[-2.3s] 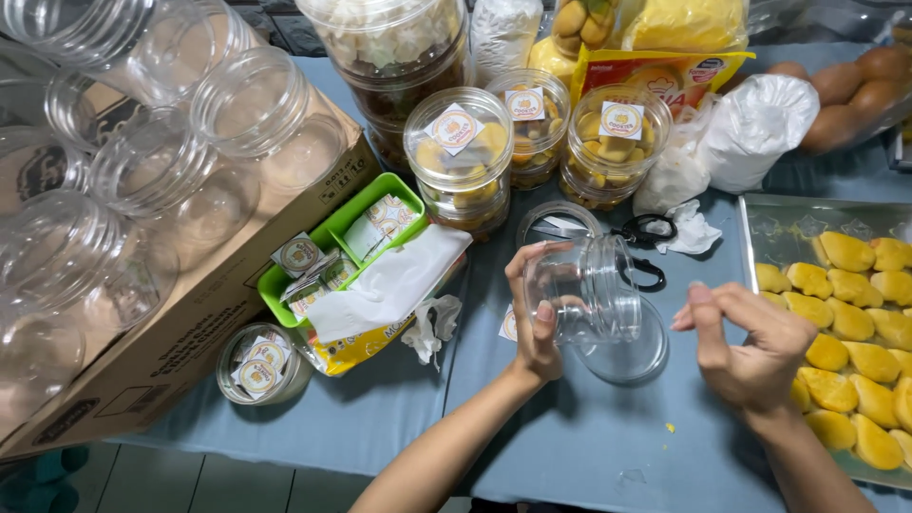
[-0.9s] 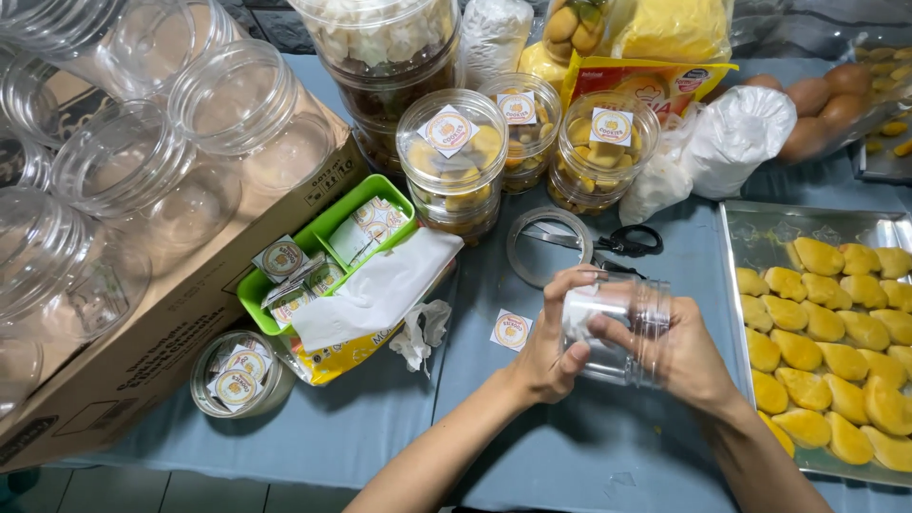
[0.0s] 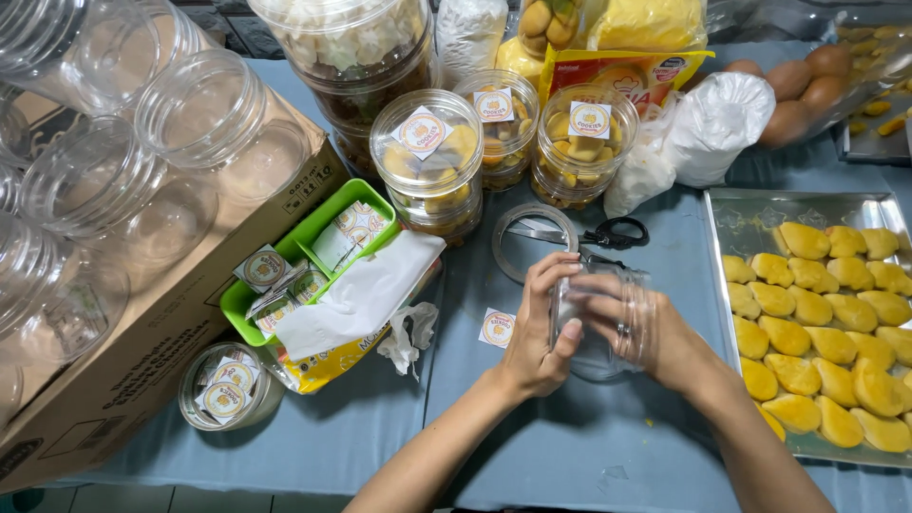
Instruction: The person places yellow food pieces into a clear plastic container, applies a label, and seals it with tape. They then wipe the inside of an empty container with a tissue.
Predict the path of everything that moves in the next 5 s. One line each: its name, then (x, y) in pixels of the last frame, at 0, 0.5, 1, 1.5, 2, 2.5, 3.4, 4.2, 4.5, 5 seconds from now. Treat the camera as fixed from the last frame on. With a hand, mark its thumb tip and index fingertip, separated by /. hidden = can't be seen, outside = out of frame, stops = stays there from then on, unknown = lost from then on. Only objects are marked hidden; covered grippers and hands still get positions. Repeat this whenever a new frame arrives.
empty clear plastic jar: (601, 318) (609, 325) (614, 331) (621, 344) (624, 343) (634, 352) (643, 364) (645, 356) (627, 352) (611, 324)
white wiping tissue: (567, 304) (586, 321) (588, 293) (584, 363) (586, 302) (586, 378) (598, 397) (605, 394) (594, 350) (601, 299)
left hand: (575, 324)/(576, 267) (583, 351)/(583, 282) (609, 367)/(591, 279) (632, 402)/(617, 309) (646, 403)/(602, 313) (643, 421)/(622, 326) (637, 429)/(635, 343) (651, 413)/(641, 333) (635, 420)/(602, 312) (640, 389)/(584, 294)
right hand: (583, 320)/(571, 305) (591, 343)/(587, 322) (581, 309)/(584, 295) (584, 358)/(577, 373) (599, 322)/(583, 317) (591, 362)/(590, 373) (590, 391)/(597, 403) (581, 358)/(599, 375) (590, 340)/(609, 383) (596, 324)/(615, 346)

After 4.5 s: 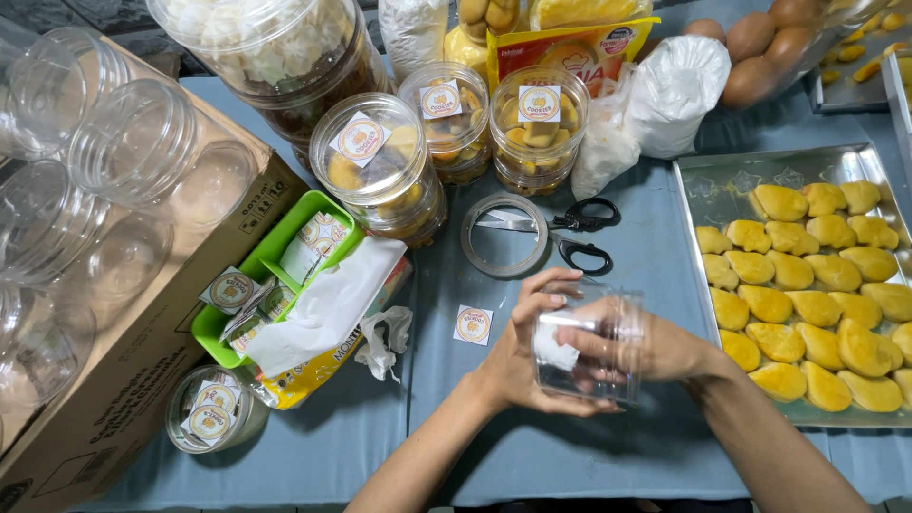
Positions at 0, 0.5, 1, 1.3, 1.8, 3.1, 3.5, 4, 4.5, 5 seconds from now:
empty clear plastic jar: (589, 342) (570, 315) (539, 315) (536, 306) (509, 286) (567, 327) (564, 328) (581, 333) (578, 326) (507, 313)
white wiping tissue: (557, 342) (562, 289) (615, 257) (584, 262) (540, 269) (530, 332) (526, 319) (561, 368) (595, 333) (662, 277)
left hand: (603, 410)/(559, 304) (606, 378)/(538, 288) (487, 357)/(515, 252) (468, 351)/(515, 245) (439, 320)/(498, 229) (569, 397)/(550, 260) (556, 389)/(549, 263) (597, 398)/(561, 271) (594, 389)/(556, 271) (434, 324)/(524, 239)
right hand: (553, 332)/(577, 374) (560, 315)/(582, 335) (641, 247)/(634, 239) (595, 265)/(580, 251) (555, 286)/(564, 277) (557, 370)/(531, 339) (547, 371)/(526, 329) (550, 352)/(549, 366) (628, 344)/(582, 288) (698, 261)/(657, 243)

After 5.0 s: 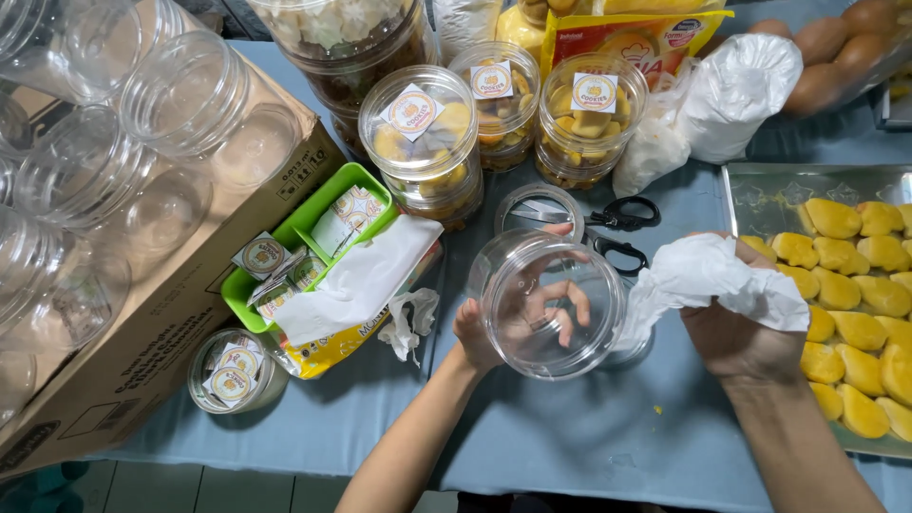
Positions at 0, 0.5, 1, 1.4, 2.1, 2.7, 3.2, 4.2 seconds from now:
empty clear plastic jar: (547, 304) (608, 339) (615, 333) (607, 330) (604, 326) (601, 320) (600, 311) (612, 316)
white wiping tissue: (708, 282) (563, 305) (584, 365) (622, 366) (572, 362) (587, 342) hidden hidden
left hand: (474, 307)/(568, 230) (560, 379)/(607, 262) (615, 401)/(590, 262) (608, 405)/(579, 258) (604, 397)/(580, 254) (611, 388)/(579, 256) (604, 343)/(577, 251) (619, 382)/(589, 246)
right hand: (751, 269)/(706, 246) (594, 378)/(564, 346) (581, 363)/(574, 345) (640, 359)/(617, 366) (626, 386)/(583, 376) (607, 358)/(581, 347) (593, 315)/(576, 284) (615, 309)/(587, 287)

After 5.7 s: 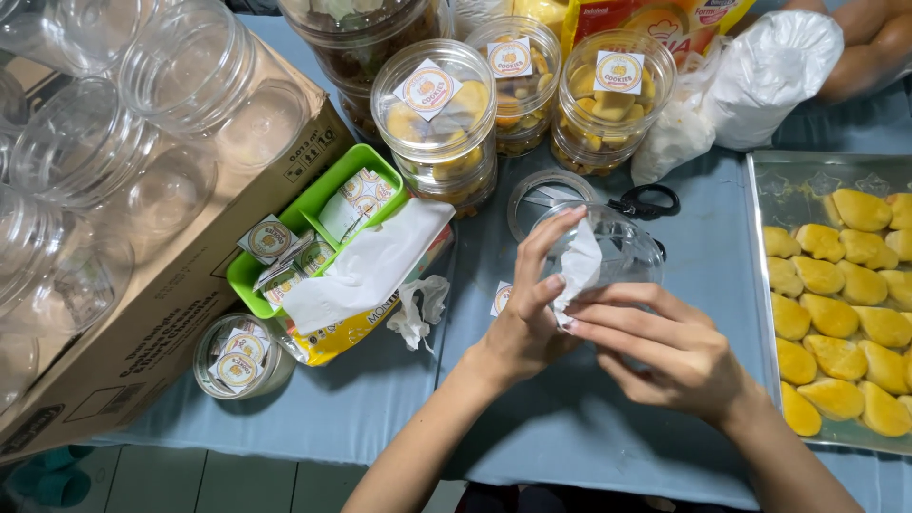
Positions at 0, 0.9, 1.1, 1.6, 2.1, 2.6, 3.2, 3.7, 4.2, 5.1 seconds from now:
empty clear plastic jar: (604, 264) (592, 273) (604, 261) (596, 276) (554, 245) (597, 271) (604, 269) (558, 266) (628, 317) (615, 323)
white wiping tissue: (577, 266) (649, 205) (560, 253) (616, 214) (683, 183) (660, 200) (714, 187) (656, 228) (595, 281) (554, 348)
left hand: (594, 312)/(565, 279) (613, 311)/(599, 302) (592, 317)/(580, 304) (611, 316)/(605, 307) (601, 286)/(492, 247) (610, 318)/(596, 315) (621, 311)/(572, 306) (513, 289)/(524, 199) (627, 391)/(609, 232) (607, 393)/(589, 243)
right hand: (594, 344)/(576, 320) (645, 293)/(629, 274) (583, 342)/(567, 326) (626, 312)/(606, 286) (702, 277)/(667, 251) (685, 282)/(643, 270) (723, 263)/(695, 238) (661, 313)/(640, 306) (594, 303)/(592, 303) (562, 349)/(557, 346)

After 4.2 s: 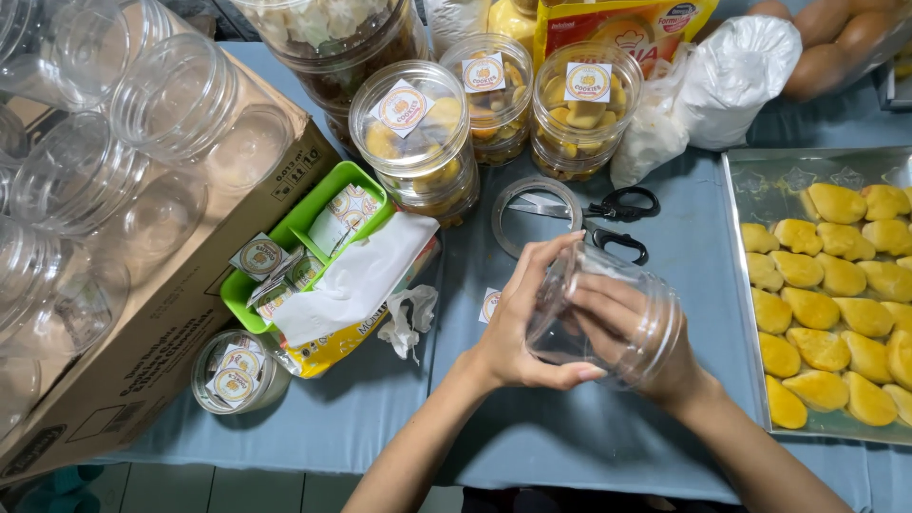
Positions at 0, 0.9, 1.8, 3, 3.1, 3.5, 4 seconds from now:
empty clear plastic jar: (603, 315) (592, 322) (581, 295) (595, 306) (592, 306) (554, 268) (594, 321)
white wiping tissue: (573, 282) (539, 349) (586, 291) (628, 242) (627, 239) (650, 225) (578, 287)
left hand: (604, 387)/(582, 233) (587, 390)/(563, 245) (589, 355)/(535, 233) (609, 373)/(562, 242) (608, 369)/(560, 241) (567, 315)/(508, 207) (560, 356)/(581, 245)
right hand: (574, 303)/(571, 303) (546, 350)/(541, 346) (603, 333)/(581, 300) (644, 274)/(638, 266) (638, 283)/(630, 281) (643, 286)/(622, 285) (590, 331)/(562, 319)

